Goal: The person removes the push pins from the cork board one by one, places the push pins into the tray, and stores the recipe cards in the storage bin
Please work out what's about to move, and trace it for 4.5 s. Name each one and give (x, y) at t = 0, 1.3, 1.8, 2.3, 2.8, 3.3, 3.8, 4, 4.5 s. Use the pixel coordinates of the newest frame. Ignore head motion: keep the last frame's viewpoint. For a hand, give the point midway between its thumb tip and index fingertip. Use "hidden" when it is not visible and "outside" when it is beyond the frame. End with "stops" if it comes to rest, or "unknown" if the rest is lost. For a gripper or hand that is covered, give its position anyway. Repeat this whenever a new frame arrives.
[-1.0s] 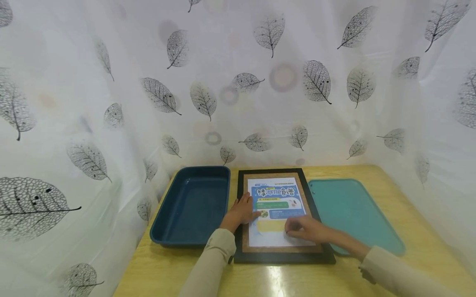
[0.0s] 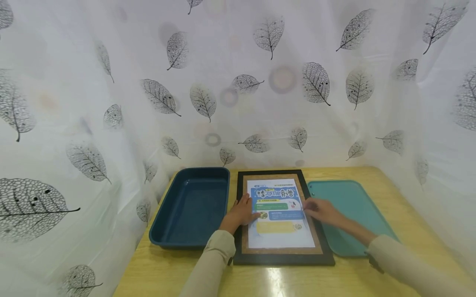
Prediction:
small push pin: (304, 208) (314, 197) hidden hidden hidden hidden hidden hidden hidden
right hand: (304, 211) (315, 201) (310, 195) (294, 202) (291, 210) stops

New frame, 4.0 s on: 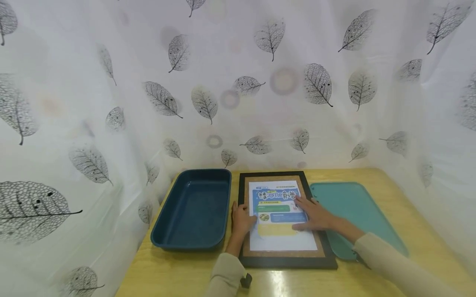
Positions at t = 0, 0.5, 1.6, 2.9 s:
colorful printed recipe card: (279, 214) (279, 214) (276, 209) (209, 197)
left hand: (250, 212) (250, 210) (247, 203) (177, 195)

